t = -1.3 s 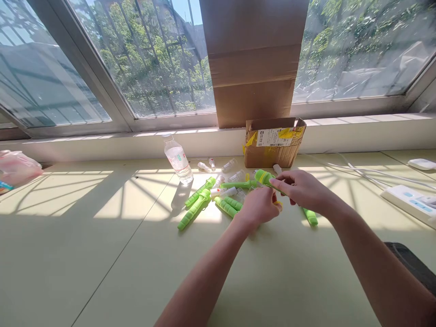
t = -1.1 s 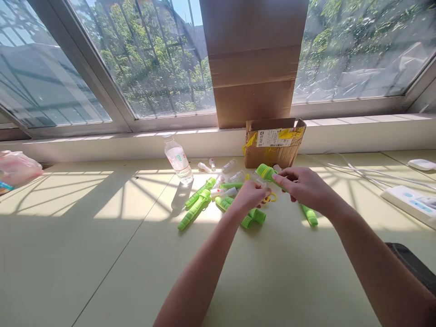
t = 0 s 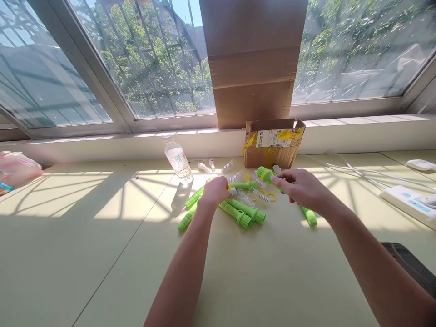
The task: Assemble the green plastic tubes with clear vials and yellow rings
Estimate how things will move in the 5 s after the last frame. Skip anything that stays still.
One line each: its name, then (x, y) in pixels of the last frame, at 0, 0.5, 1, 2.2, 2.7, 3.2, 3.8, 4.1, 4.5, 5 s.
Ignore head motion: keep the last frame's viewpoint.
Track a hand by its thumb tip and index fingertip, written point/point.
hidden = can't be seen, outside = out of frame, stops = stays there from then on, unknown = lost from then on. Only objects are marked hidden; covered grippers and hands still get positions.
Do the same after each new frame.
small white vial: (231, 193) (232, 192) (232, 190) (230, 184) (230, 171) (241, 175) (254, 184) stops
left hand: (228, 194)/(228, 192) (230, 195)/(227, 191) (232, 191)/(226, 193) (232, 179)/(229, 179) (233, 170)/(228, 174) (236, 171)/(240, 172) (251, 178)/(254, 180) (252, 179)/(255, 181) (252, 178)/(254, 182) (254, 180)/(255, 185)
right hand: (271, 178)/(278, 190) (272, 179)/(278, 191) (272, 179)/(277, 191) (271, 179)/(275, 191) (270, 182)/(277, 194) (266, 185)/(273, 189) (260, 189)/(263, 187) (260, 190)/(272, 190) (262, 188)/(267, 189) (261, 188)/(268, 189)

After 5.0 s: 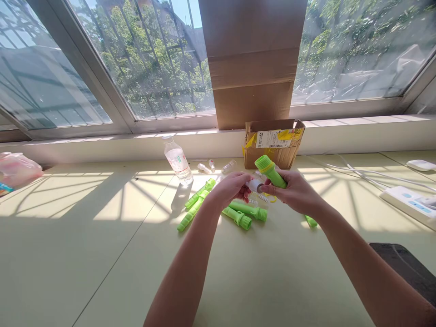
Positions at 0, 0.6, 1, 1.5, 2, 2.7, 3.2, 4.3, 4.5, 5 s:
green plastic tube: (273, 175) (276, 172) (272, 181) (268, 187) (267, 186) (266, 188) (271, 196) (273, 194) (272, 196) (269, 197)
small white vial: (255, 185) (254, 181) (239, 170) (245, 175) (244, 172) (247, 165) (253, 164) (257, 161) (255, 162) (247, 169)
clear plastic vial cap: hidden hidden hidden hidden hidden hidden hidden (237, 178) (230, 165) (237, 153)
left hand: (254, 180)/(255, 186) (251, 176)/(253, 181) (238, 166)/(239, 171) (246, 170)/(243, 173) (250, 167)/(241, 167) (254, 167)/(248, 158) (258, 169)/(255, 161) (246, 189)/(238, 191) (228, 162)/(224, 171) (237, 157)/(239, 162)
right hand: (261, 189)/(268, 190) (263, 186)/(271, 187) (265, 191)/(270, 193) (265, 197)/(269, 198) (263, 193)/(271, 190) (252, 191)/(256, 193) (254, 193)/(261, 200) (256, 189)/(263, 195) (255, 190)/(261, 197) (252, 195)/(261, 201)

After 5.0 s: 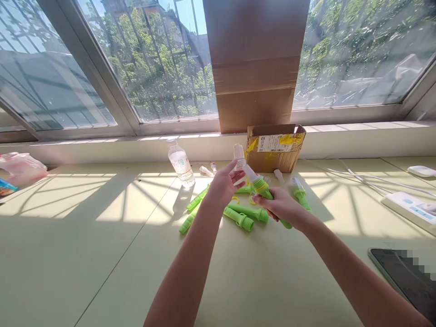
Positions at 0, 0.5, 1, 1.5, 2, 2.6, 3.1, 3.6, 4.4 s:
green plastic tube: (270, 201) (270, 200) (266, 195) (265, 193) (262, 190) (261, 188) (261, 187) (259, 188) (251, 204)
small white vial: (249, 173) (248, 174) (248, 174) (242, 171) (239, 170) (236, 168) (234, 168) (232, 169) hidden
clear plastic vial cap: (239, 156) (229, 162) (236, 166) (240, 170) (237, 169) (235, 167) (233, 167) (231, 168) (227, 178)
left hand: (240, 160)/(241, 165) (234, 158)/(235, 161) (246, 166)/(242, 167) (253, 172)/(245, 164) (252, 169)/(242, 163) (247, 166)/(237, 161) (247, 166)/(236, 161) (246, 163)/(235, 164) (230, 157)/(225, 171)
right hand: (253, 198)/(262, 205) (253, 199)/(261, 205) (254, 200)/(256, 198) (257, 196)/(257, 197) (257, 197)/(263, 195) (257, 193)/(261, 194) (258, 192)/(261, 193) (257, 189)/(260, 196) (249, 195)/(242, 209)

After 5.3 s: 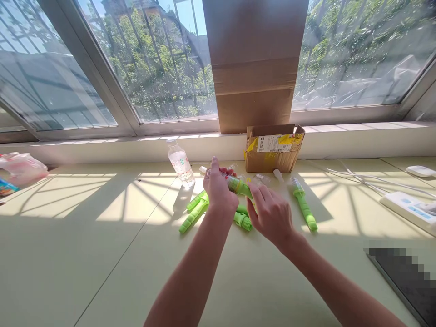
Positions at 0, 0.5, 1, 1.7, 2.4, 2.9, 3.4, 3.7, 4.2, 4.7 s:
green plastic tube: (248, 192) (253, 202) (252, 212) (253, 203) (250, 216) (259, 195) (251, 210) (252, 214) (256, 202) (251, 214)
clear plastic vial cap: (223, 180) (235, 182) (237, 181) (236, 185) (230, 187) (239, 182) (233, 185) (234, 187) (240, 184) (237, 184)
left hand: (217, 156)/(220, 170) (236, 157)/(231, 172) (247, 160)/(235, 174) (228, 154)/(229, 176) (226, 152)/(226, 179) (232, 154)/(238, 177) (239, 155)/(232, 180) (234, 155)/(233, 181) (234, 157)/(241, 178) (246, 160)/(239, 180)
right hand: (251, 199)/(249, 187) (246, 205)/(255, 212) (240, 221)/(255, 220) (250, 206)/(254, 212) (238, 230)/(252, 227) (259, 201)/(260, 203) (240, 218)/(252, 221) (238, 226)/(254, 225) (256, 205)/(258, 209) (237, 219)/(250, 224)

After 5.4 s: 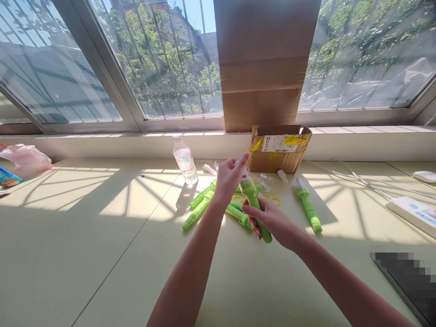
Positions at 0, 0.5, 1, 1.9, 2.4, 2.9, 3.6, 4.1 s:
green plastic tube: (256, 209) (287, 186) (284, 194) (291, 207) stops
small white vial: hidden (280, 171) (278, 181) stops
clear plastic vial cap: (243, 174) (279, 170) (278, 180) stops
green plastic tube: (238, 214) (238, 214) (238, 214) (236, 219) (236, 222) stops
green plastic tube: (239, 205) (239, 205) (239, 205) (247, 206) (250, 207) (248, 208) (251, 202) (257, 201)
left hand: (249, 154)/(246, 168) (255, 188)/(246, 191) (256, 199)/(248, 198) (258, 230)/(253, 220) (260, 236)/(252, 227) (264, 244)/(257, 233) (263, 242)/(263, 219) (256, 235)/(260, 219)
right hand: (243, 209)/(248, 215) (288, 194)/(288, 185) (282, 196)/(283, 199) (261, 212)/(256, 207) (263, 208)/(265, 200) (259, 210)/(263, 200) (263, 210)/(262, 199) (262, 222)/(249, 217)

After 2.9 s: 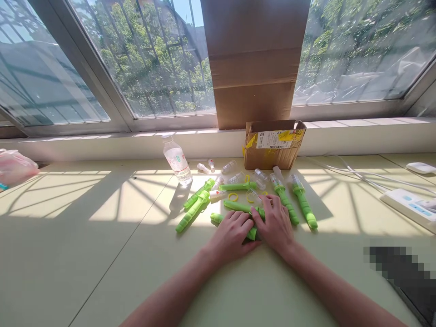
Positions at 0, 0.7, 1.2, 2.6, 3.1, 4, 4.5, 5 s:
green plastic tube: (234, 226) (232, 225) (231, 225) (229, 220) (229, 219) (233, 212) stops
green plastic tube: (243, 208) (245, 202) (251, 201) stops
yellow ring: hidden hidden hidden (252, 215) (252, 215) (252, 205) stops
left hand: (261, 243)/(253, 231) (259, 240)/(259, 218) (252, 234)/(256, 218) (252, 225)/(248, 215) (251, 224)/(248, 214) (254, 212)/(250, 206) (249, 214)/(252, 202) (248, 211)/(247, 201)
right hand: (255, 209)/(259, 198) (259, 209)/(258, 197) (258, 220)/(245, 217) (258, 212)/(255, 204) (255, 216)/(250, 209) (256, 206)/(251, 202) (255, 208)/(249, 200) (253, 210)/(252, 201)

